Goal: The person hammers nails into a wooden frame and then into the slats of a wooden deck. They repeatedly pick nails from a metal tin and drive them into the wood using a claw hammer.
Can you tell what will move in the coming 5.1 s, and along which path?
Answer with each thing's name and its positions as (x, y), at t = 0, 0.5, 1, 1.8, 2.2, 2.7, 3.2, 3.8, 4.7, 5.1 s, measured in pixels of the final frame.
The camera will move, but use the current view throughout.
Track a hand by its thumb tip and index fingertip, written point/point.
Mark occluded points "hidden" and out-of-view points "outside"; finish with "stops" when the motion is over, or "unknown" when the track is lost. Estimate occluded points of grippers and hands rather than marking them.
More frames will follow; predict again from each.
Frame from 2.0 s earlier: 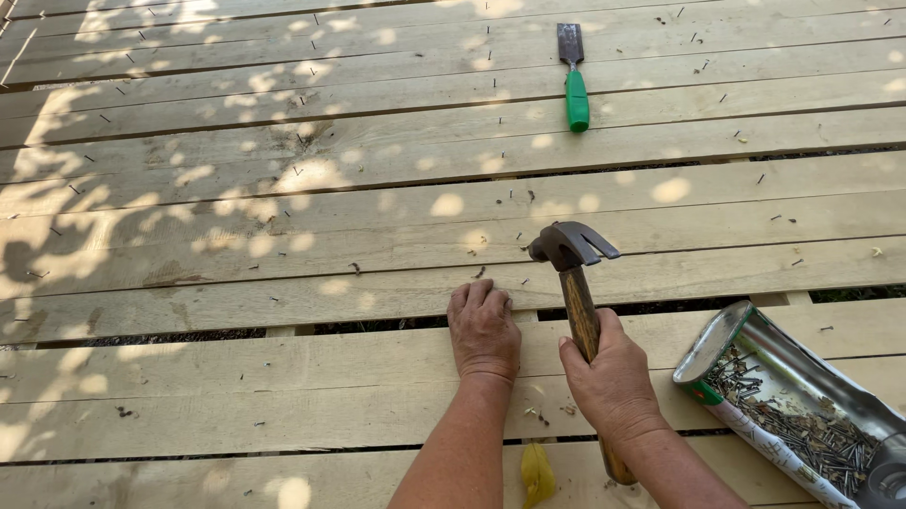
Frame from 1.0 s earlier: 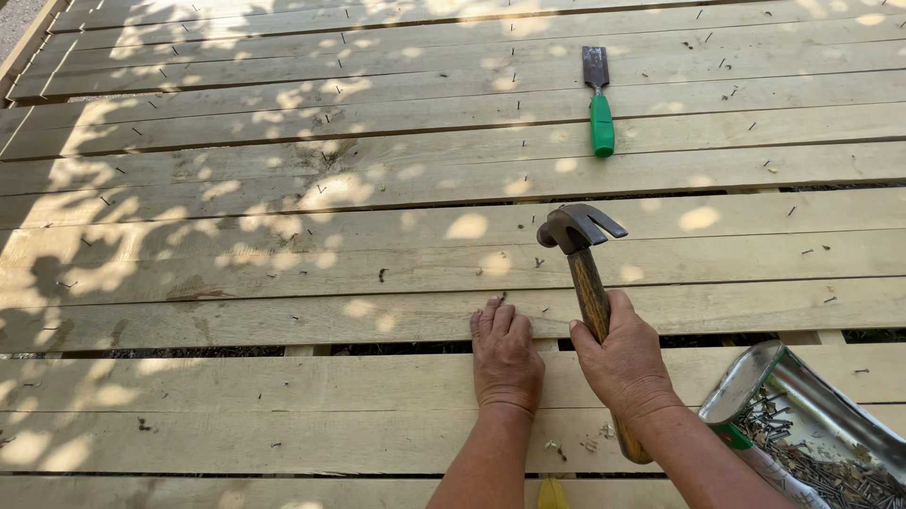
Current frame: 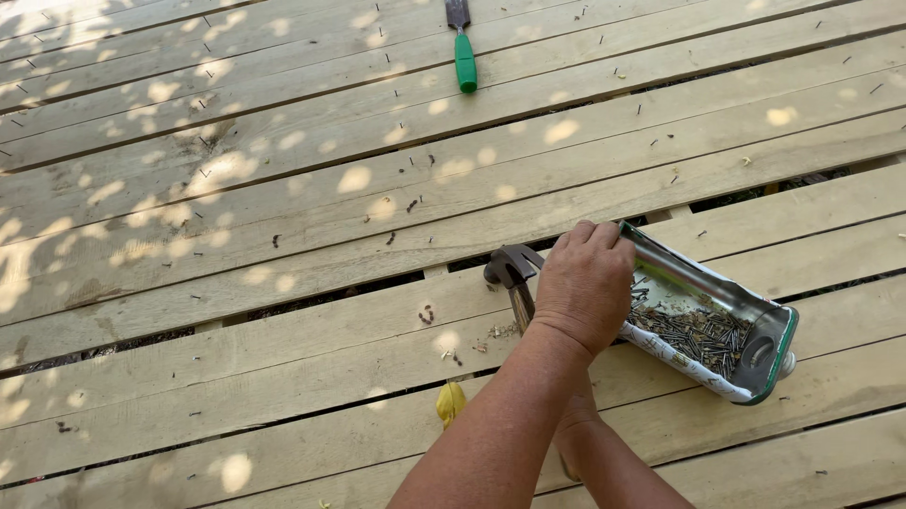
claw hammer with wooden handle: (525, 311) (518, 317) (531, 314) (532, 316) (534, 317) (515, 282) (536, 320) (540, 318) (510, 334) (515, 331)
left hand: (614, 274)/(622, 265) (651, 319)/(629, 292) (674, 308)/(685, 295) (646, 318)/(654, 302) (652, 305)/(662, 292) (546, 294)/(544, 288) (442, 294)/(441, 295) (453, 292)/(452, 294) (458, 298)/(458, 297) (444, 309)/(443, 310)
right hand: (517, 350)/(530, 343) (518, 353)/(537, 335) (528, 348)/(548, 332) (526, 346)/(543, 341) (527, 347)/(542, 346) (522, 356)/(542, 348) (531, 357)/(547, 340) (535, 358)/(553, 341) (505, 370)/(526, 352) (514, 364)/(532, 343)

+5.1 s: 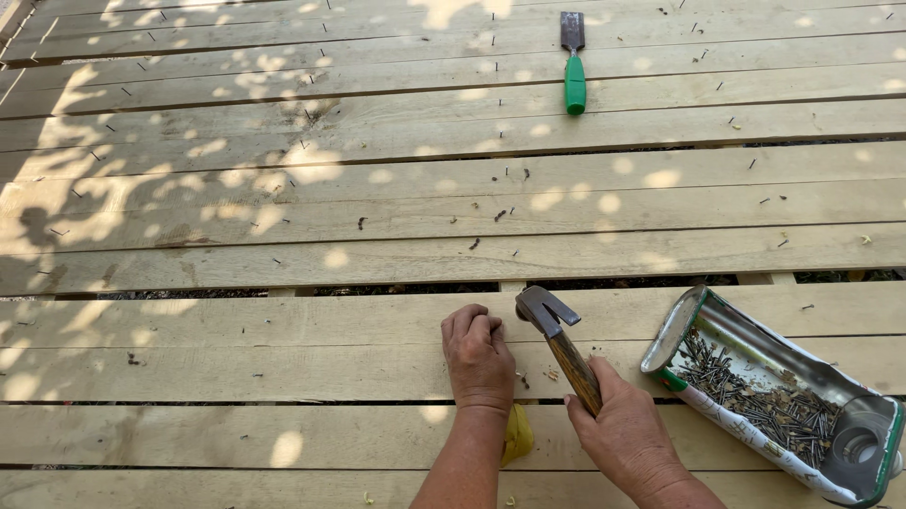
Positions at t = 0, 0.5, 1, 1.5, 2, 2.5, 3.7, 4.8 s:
claw hammer with wooden handle: (571, 362) (568, 356) (580, 345) (594, 345) (576, 352) (578, 359) (549, 334) (562, 336)
small steel nail: (503, 322) (509, 320) (515, 318) stops
left hand: (499, 323)/(498, 324) (497, 326)/(500, 323) (500, 324)/(504, 323) (502, 321)/(507, 322) (499, 324)/(503, 323) (492, 322)/(494, 322) (717, 383)/(723, 383) (523, 334)/(517, 318)
right hand: (564, 396)/(585, 378) (556, 391)/(573, 378) (569, 379)/(587, 370) (571, 381)/(592, 377) (567, 392)/(583, 378) (573, 394)/(588, 387) (548, 379)/(563, 372) (564, 363)/(570, 365)

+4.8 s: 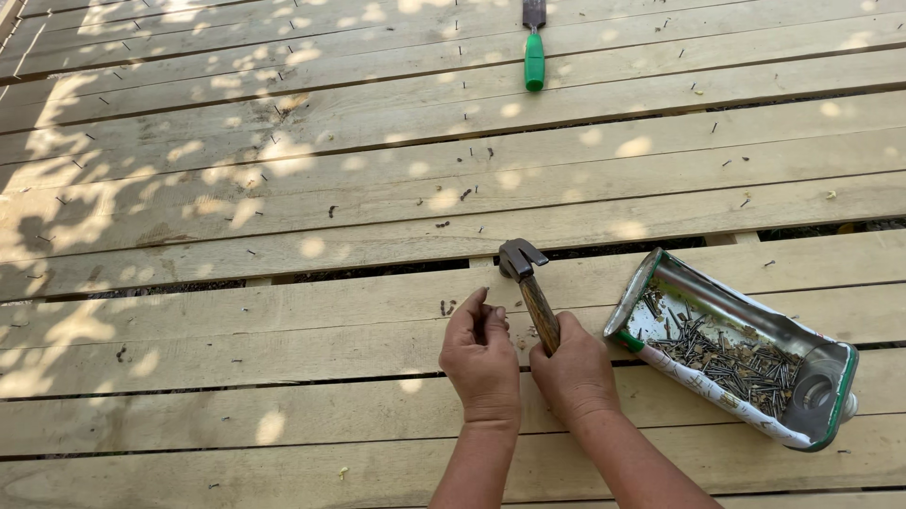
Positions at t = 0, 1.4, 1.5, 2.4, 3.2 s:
claw hammer with wooden handle: (539, 311) (562, 384) (560, 390) (556, 379) (547, 370)
small steel nail: (488, 310) (502, 334) (499, 335) stops
left hand: (495, 309)/(489, 294) (501, 335)/(498, 335) (499, 335)/(497, 336) (487, 344)/(488, 343) (488, 343)/(494, 339)
right hand: (541, 337)/(549, 339) (548, 415)/(572, 414) (545, 421)/(570, 420) (554, 408)/(568, 396) (561, 412)/(568, 397)

